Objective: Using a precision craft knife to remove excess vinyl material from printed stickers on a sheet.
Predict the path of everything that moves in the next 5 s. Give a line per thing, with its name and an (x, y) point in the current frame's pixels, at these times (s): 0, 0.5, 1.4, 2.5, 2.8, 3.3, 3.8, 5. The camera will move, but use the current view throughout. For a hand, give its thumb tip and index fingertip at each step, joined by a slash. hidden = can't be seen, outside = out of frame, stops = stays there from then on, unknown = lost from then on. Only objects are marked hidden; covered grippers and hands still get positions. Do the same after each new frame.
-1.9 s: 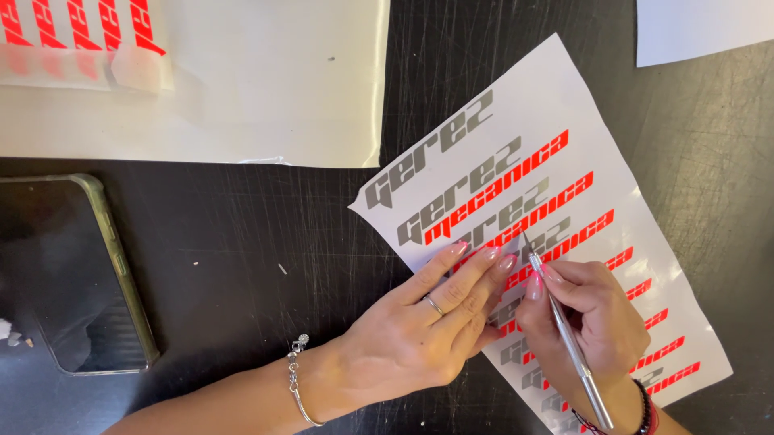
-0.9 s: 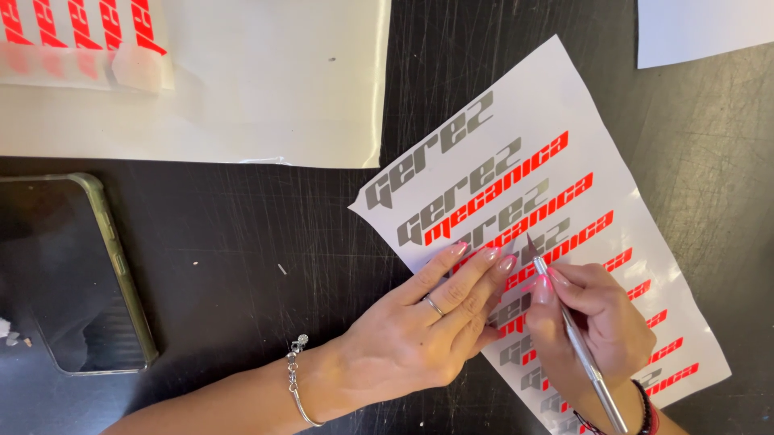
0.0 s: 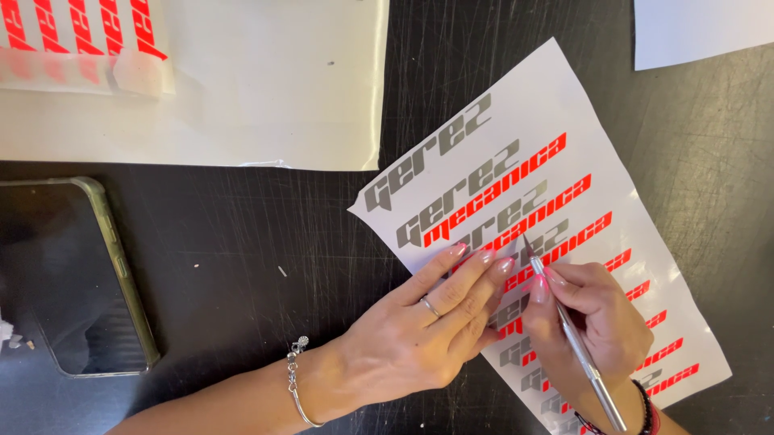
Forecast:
silver craft knife: (573, 341) (569, 388) outside (582, 375) (583, 376) outside outside outside
white sheet of grey and red vinyl stickers: (544, 266) (549, 280) (518, 283) (537, 284) (536, 285) (524, 281) (537, 258) (539, 264)
left hand: (511, 332)/(505, 276) (496, 321)/(475, 320) (507, 356)/(498, 305) (498, 335)/(513, 300) (503, 339)/(513, 298) (490, 328)/(488, 311) (513, 368)/(488, 285) (499, 343)/(483, 292)
right hand: (544, 277)/(555, 291) (523, 351)/(528, 351) outside/(753, 356) (559, 322)/(570, 335) (561, 322)/(571, 337) (643, 391)/(654, 410) (613, 392)/(618, 399) (671, 407)/(661, 417)

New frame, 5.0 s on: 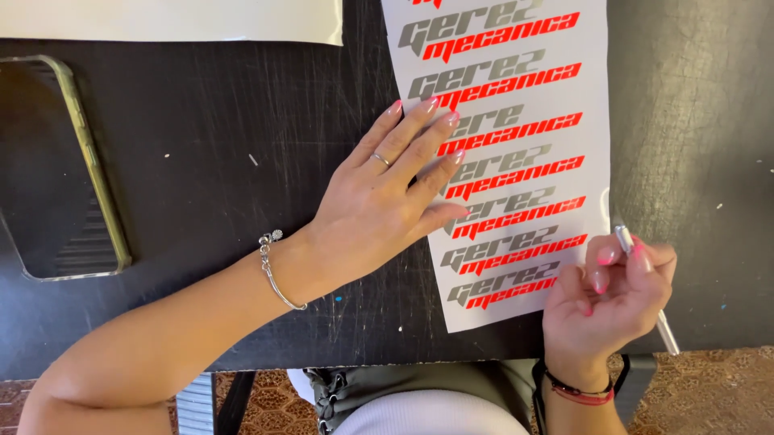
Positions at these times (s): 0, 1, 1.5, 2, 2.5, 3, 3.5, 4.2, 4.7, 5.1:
silver craft knife: (647, 290) (636, 347) (638, 342) (645, 346) (643, 346) (581, 356) (560, 316) (562, 276) (546, 268) (545, 266)
white sheet of grey and red vinyl stickers: (505, 118) (477, 92) (473, 88) (474, 87) (474, 87) (477, 87) (456, 44) (467, 48) stops
left hand: (474, 209)/(456, 157) (408, 158)/(446, 133) (399, 157)/(440, 132) (403, 155)/(441, 130) (401, 156)/(441, 131) (417, 145)/(454, 119) (467, 347)/(463, 278) (472, 350)/(467, 270) (473, 342)/(466, 269) (471, 339)/(464, 267)
right hand: (636, 255)/(628, 267) (634, 305)/(634, 326) (635, 303)/(633, 326) (645, 309)/(644, 329) (643, 307)/(639, 329) (564, 320)/(572, 316) (523, 293)/(527, 270) (519, 269)/(538, 261) (511, 268)/(536, 261) (510, 269)/(529, 257)

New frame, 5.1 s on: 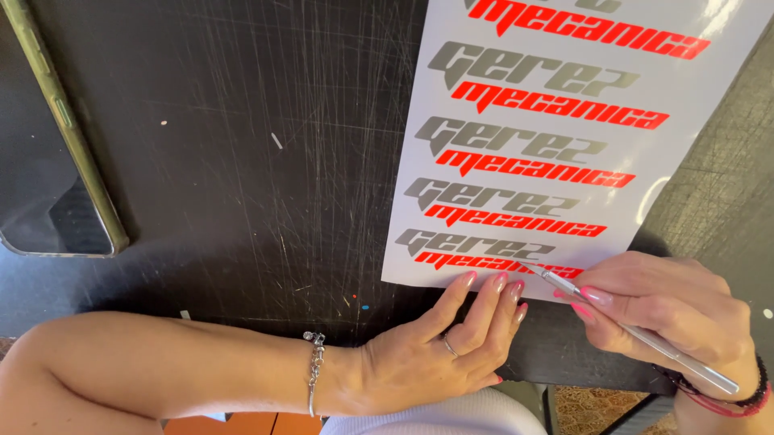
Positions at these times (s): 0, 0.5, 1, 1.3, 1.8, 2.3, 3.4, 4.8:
silver craft knife: (629, 326) (629, 322) (666, 325) (663, 329) (635, 322) (633, 323) (639, 321) (638, 333)
left hand: (511, 373)/(523, 302) (511, 371)/(524, 302) (509, 371)/(521, 301) (514, 372)/(521, 304) (509, 365)/(524, 297) (512, 366)/(525, 296) (512, 365)/(525, 297) (509, 349)/(521, 305)
right hand: (581, 316)/(609, 308) (581, 314)/(598, 300) (617, 315)/(625, 308) (610, 315)/(629, 314) (585, 311)/(619, 311) (583, 308)/(617, 308) (588, 313)/(616, 305) (583, 300)/(611, 310)

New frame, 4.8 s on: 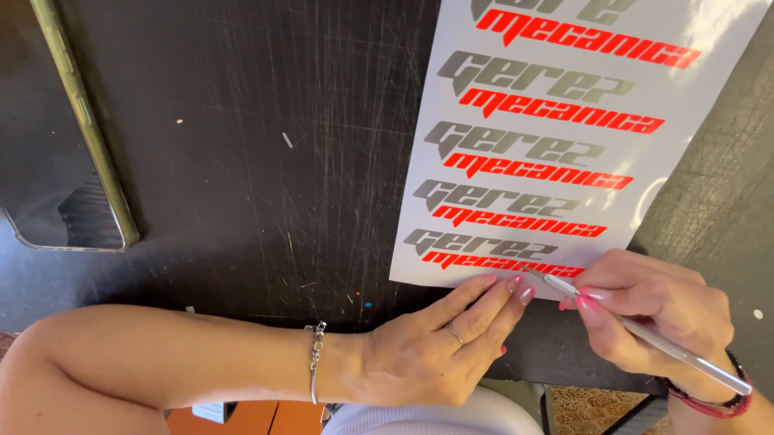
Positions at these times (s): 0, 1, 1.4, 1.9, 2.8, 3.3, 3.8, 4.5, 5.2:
silver craft knife: (636, 329) (634, 335) (661, 303) (666, 301) (647, 300) (644, 298) (650, 297) (648, 299) (643, 300)
white sheet of grey and red vinyl stickers: (585, 18) (590, 15) (593, 17) (593, 30) (591, 43) stops
left hand: (512, 343)/(523, 301) (513, 344)/(527, 302) (514, 344)/(528, 301) (498, 344)/(526, 308) (512, 336)/(533, 273) stops
right hand: (583, 297)/(610, 306) (584, 309)/(614, 316) (612, 281)/(641, 274) (612, 281)/(638, 276) (598, 283)/(623, 277) (592, 286)/(622, 277) (597, 286)/(619, 275) (594, 281)/(624, 274) (595, 289)/(625, 283)

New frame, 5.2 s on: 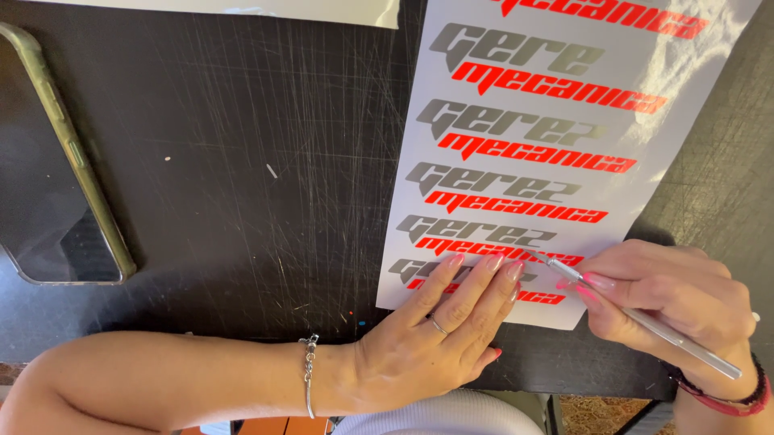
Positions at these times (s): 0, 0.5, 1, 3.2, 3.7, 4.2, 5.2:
silver craft knife: (630, 312) (630, 310) (631, 310) hidden hidden outside outside
white sheet of grey and red vinyl stickers: (567, 58) (566, 56) (567, 57) (564, 62) (561, 96) (546, 102) hidden
left hand: (506, 348)/(520, 286) (506, 347)/(519, 285) (505, 348)/(520, 286) (459, 377)/(475, 373) (508, 360)/(523, 349) (522, 380)/(549, 339) unknown

